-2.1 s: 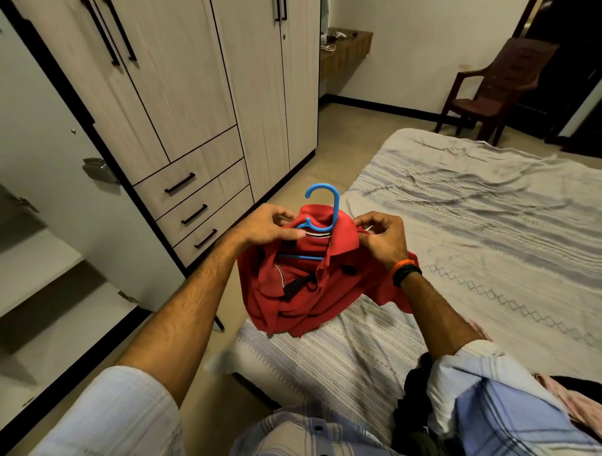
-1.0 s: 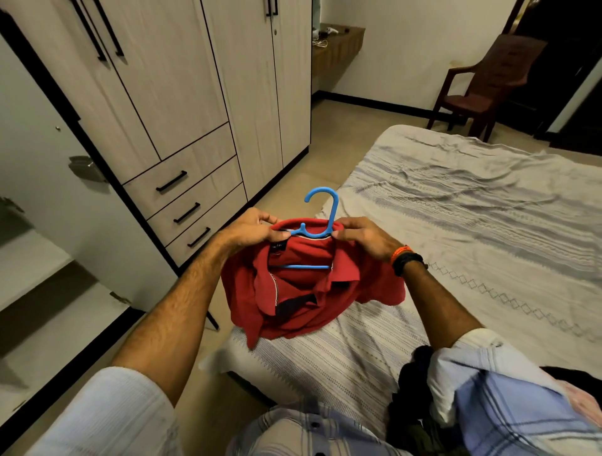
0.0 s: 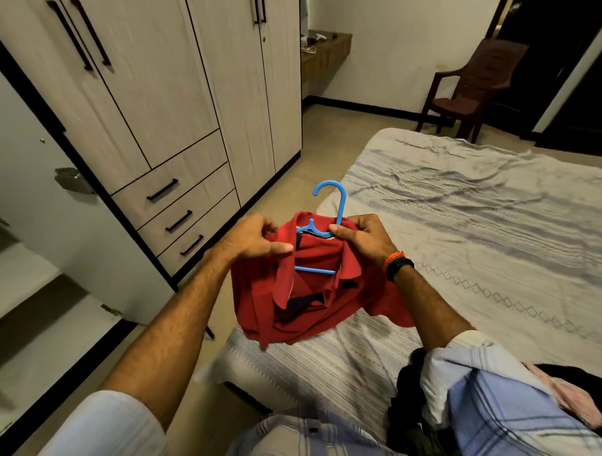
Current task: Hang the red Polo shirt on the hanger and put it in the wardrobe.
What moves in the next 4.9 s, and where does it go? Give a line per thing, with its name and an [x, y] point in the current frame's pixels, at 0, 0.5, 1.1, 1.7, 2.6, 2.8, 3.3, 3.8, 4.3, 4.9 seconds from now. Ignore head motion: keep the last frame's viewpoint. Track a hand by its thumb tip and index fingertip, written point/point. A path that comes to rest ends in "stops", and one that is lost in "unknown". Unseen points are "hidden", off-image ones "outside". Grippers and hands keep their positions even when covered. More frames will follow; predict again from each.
red polo shirt: [309, 293] [299, 284] [301, 265] [327, 299] [323, 347] [321, 345] [317, 346] [313, 335] [307, 336] [315, 338]
blue plastic hanger: [322, 233] [319, 218] [323, 193] [384, 205] [356, 224] [366, 221] [341, 224] [327, 214] [326, 216] [326, 209]
left hand: [292, 249]/[280, 240] [273, 221]/[266, 226] [251, 212]/[235, 211] [256, 190]/[257, 190] [289, 205]/[273, 220] [267, 216]/[252, 241] [283, 231]/[287, 232] [267, 216]/[271, 217] [268, 217]/[268, 223] [271, 216]/[277, 220]
right hand: [327, 227]/[333, 237] [330, 219]/[343, 233] [337, 191]/[355, 207] [407, 219]/[428, 233] [378, 234]/[412, 257] [389, 230]/[407, 252] [361, 231]/[398, 251] [378, 212]/[376, 208] [357, 225]/[353, 226] [358, 214]/[357, 210]

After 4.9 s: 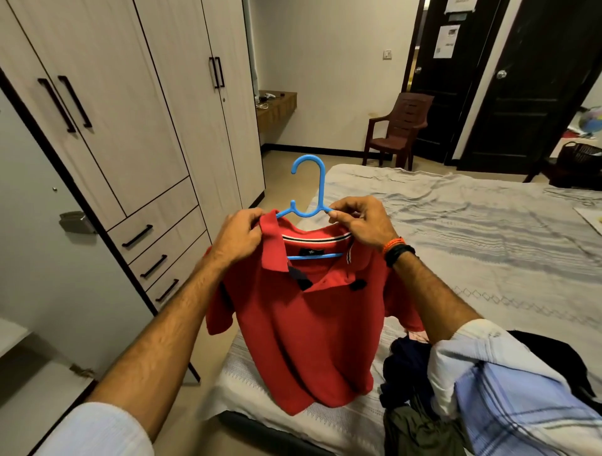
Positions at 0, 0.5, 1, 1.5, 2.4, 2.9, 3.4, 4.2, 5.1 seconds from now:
red polo shirt: [312, 310] [316, 307] [323, 352] [305, 350] [307, 353] stops
blue plastic hanger: [307, 214] [306, 210] [307, 297] [299, 308] stops
left hand: [269, 222]/[271, 227] [266, 215]/[261, 231] [274, 306]/[275, 310] [274, 311]/[277, 312] [293, 347]/[289, 343] [305, 340]/[301, 340] [307, 348]/[308, 347] [304, 348]/[304, 343] [301, 348]/[303, 345]
right hand: [330, 214]/[329, 212] [347, 213]/[351, 218] [338, 295]/[345, 299] [318, 302]/[323, 303] [312, 331]/[320, 344] [311, 345]/[317, 349] [313, 347]/[315, 346] [311, 344]/[309, 340] [305, 346]/[309, 342]

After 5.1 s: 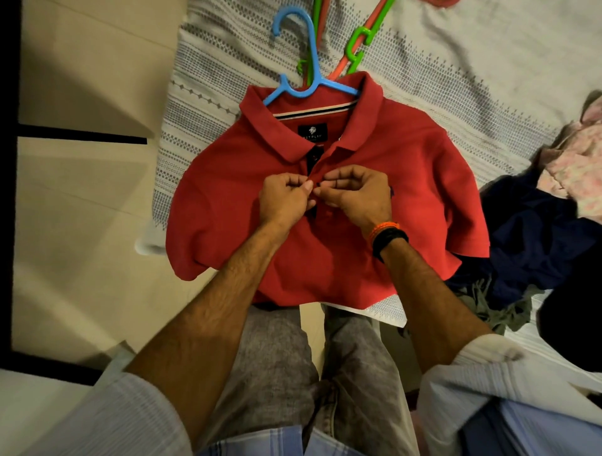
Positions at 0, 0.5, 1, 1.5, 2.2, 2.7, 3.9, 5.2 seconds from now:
left hand: [307, 183]/[311, 186] [305, 189]/[287, 177] [304, 183]/[302, 173] [320, 155]/[311, 153] [312, 160]/[314, 158] [313, 159]/[315, 156] [308, 168]/[295, 158] [287, 114]/[277, 99]
right hand: [317, 193]/[327, 183] [318, 193]/[327, 184] [315, 181]/[331, 180] [323, 172]/[332, 171] [324, 162]/[328, 156] [329, 155]/[323, 155] [320, 171]/[318, 166] [329, 104]/[334, 82]

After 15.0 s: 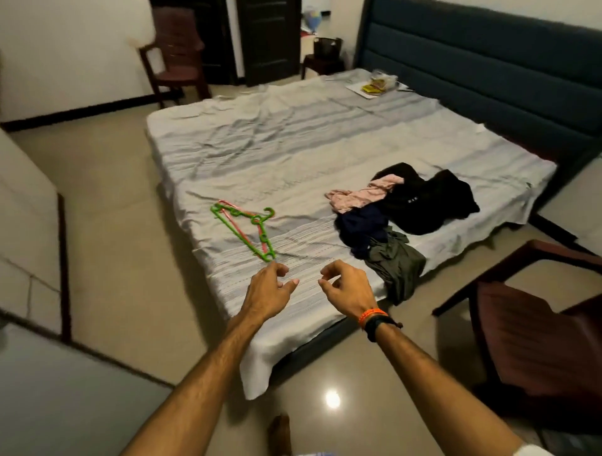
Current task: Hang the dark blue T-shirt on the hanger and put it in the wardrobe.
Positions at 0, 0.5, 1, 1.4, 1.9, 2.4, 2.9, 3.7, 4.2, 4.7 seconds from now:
dark blue T-shirt: [362, 228] [362, 228] [362, 228] [361, 222] [355, 205] [352, 179] [306, 184] [294, 168] [292, 183] [296, 181]
left hand: [298, 277]/[287, 269] [357, 246]/[348, 243] [364, 224]/[356, 226] [359, 233]/[351, 232] [359, 203]/[352, 202] [346, 141]/[349, 141] [294, 163]/[285, 159] [274, 112]/[268, 135] [287, 157]/[274, 152] [291, 151]/[273, 148]
right hand: [319, 280]/[322, 274] [398, 254]/[396, 251] [386, 224]/[386, 221] [367, 231]/[362, 224] [362, 185]/[356, 188] [358, 149]/[352, 149] [313, 126]/[311, 136] [284, 137]/[282, 130] [282, 132]/[278, 124] [284, 129]/[280, 124]

